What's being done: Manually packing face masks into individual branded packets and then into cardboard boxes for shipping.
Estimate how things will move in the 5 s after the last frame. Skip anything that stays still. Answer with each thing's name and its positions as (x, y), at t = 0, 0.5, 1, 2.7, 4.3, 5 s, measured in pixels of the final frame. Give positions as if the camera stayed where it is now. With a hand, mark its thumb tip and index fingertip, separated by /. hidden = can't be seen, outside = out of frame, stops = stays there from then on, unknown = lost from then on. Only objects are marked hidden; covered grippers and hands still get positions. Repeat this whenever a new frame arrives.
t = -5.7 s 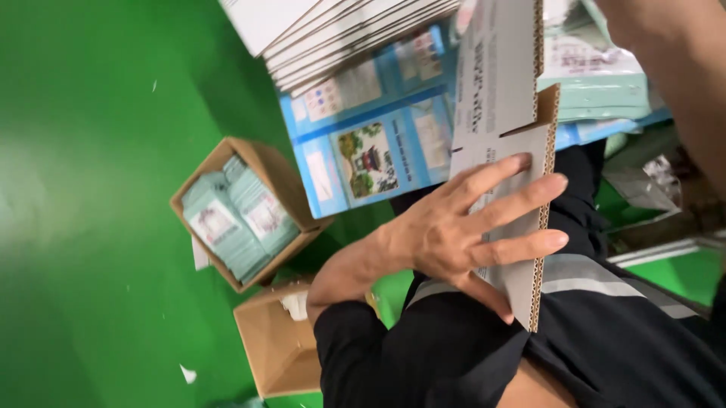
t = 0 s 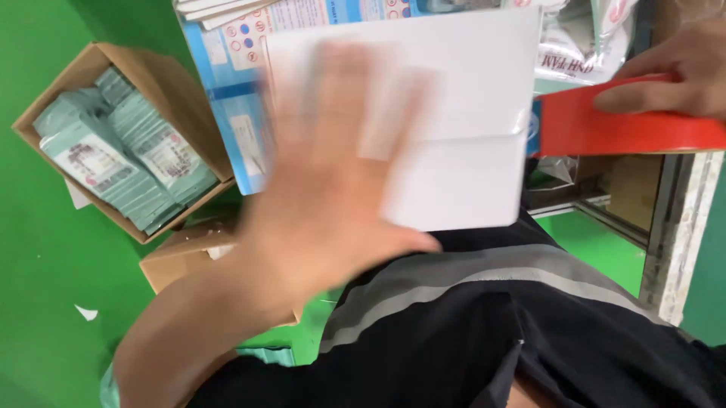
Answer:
white cardboard box: (403, 119) (399, 97) (390, 117) (255, 68) stops
red tape dispenser: (618, 119) hidden hidden outside stops
green branded mask packet: (579, 54) (579, 54) (579, 54) (579, 54) (579, 54) (531, 42)
left hand: (432, 257)/(444, 88) (506, 242)/(502, 176) (283, 116)/(263, 91) unknown

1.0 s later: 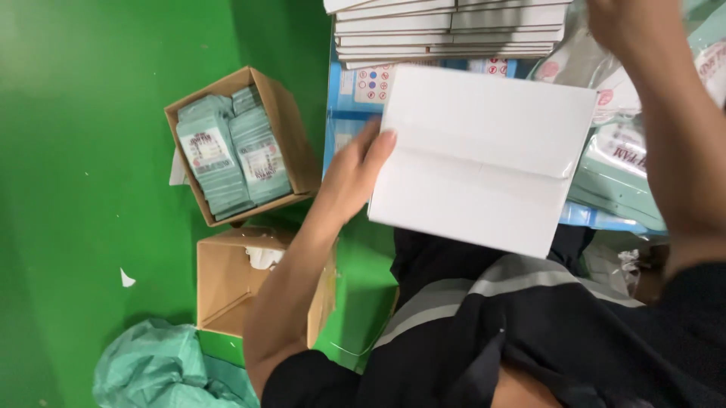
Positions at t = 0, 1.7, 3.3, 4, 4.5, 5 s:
white cardboard box: (482, 159) (388, 101) stops
stack of white face masks: hidden hidden hidden (602, 175) (628, 180) (602, 193)
green branded mask packet: (618, 170) (618, 170) (618, 170) (595, 138) (580, 118) (638, 135)

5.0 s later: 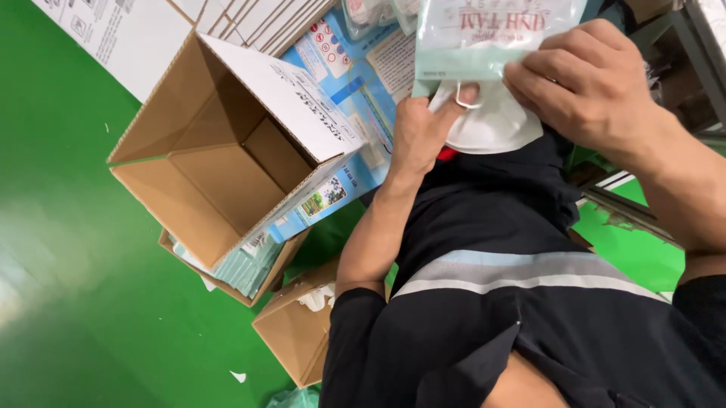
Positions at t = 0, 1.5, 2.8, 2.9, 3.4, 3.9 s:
white cardboard box: (233, 147) (233, 147) (233, 147) (233, 147) (233, 147) (255, 154)
stack of white face masks: (493, 116) (581, 145) hidden hidden hidden hidden
green branded mask packet: (493, 40) (559, 150) (544, 160) (545, 154) (526, 184) (270, 262)
left hand: (469, 92)/(459, 76) (532, 188)/(551, 185) (478, 160)/(484, 150) (474, 155)/(480, 144) (471, 224)/(469, 186) (331, 203)/(324, 198)
right hand: (520, 68)/(516, 61) (624, 148)/(609, 138) (549, 146)/(549, 141) (542, 155)/(544, 142) (647, 138)/(627, 125) (342, 120)/(324, 97)

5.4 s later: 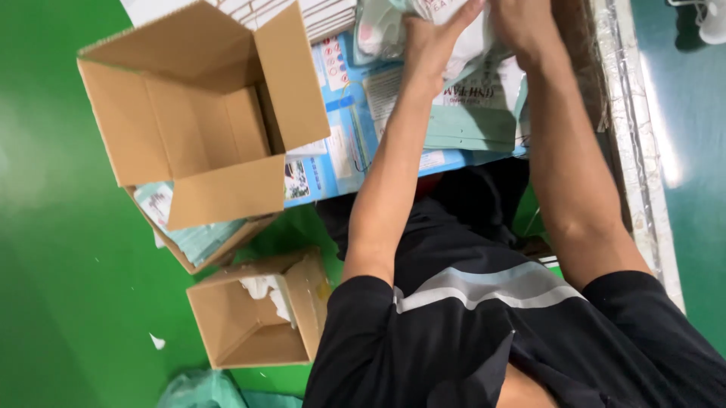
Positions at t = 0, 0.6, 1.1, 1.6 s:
white cardboard box: (204, 113) (204, 113) (204, 113) (248, 183)
bunch of filled mask packets: (448, 28) (441, 51) (436, 143) (216, 156)
left hand: (474, 3)/(418, 6) (434, 68)/(416, 31) (394, 202)/(369, 157) (210, 154)/(186, 136)
right hand: outside outside (420, 110)/(420, 72) (319, 195)/(282, 168)

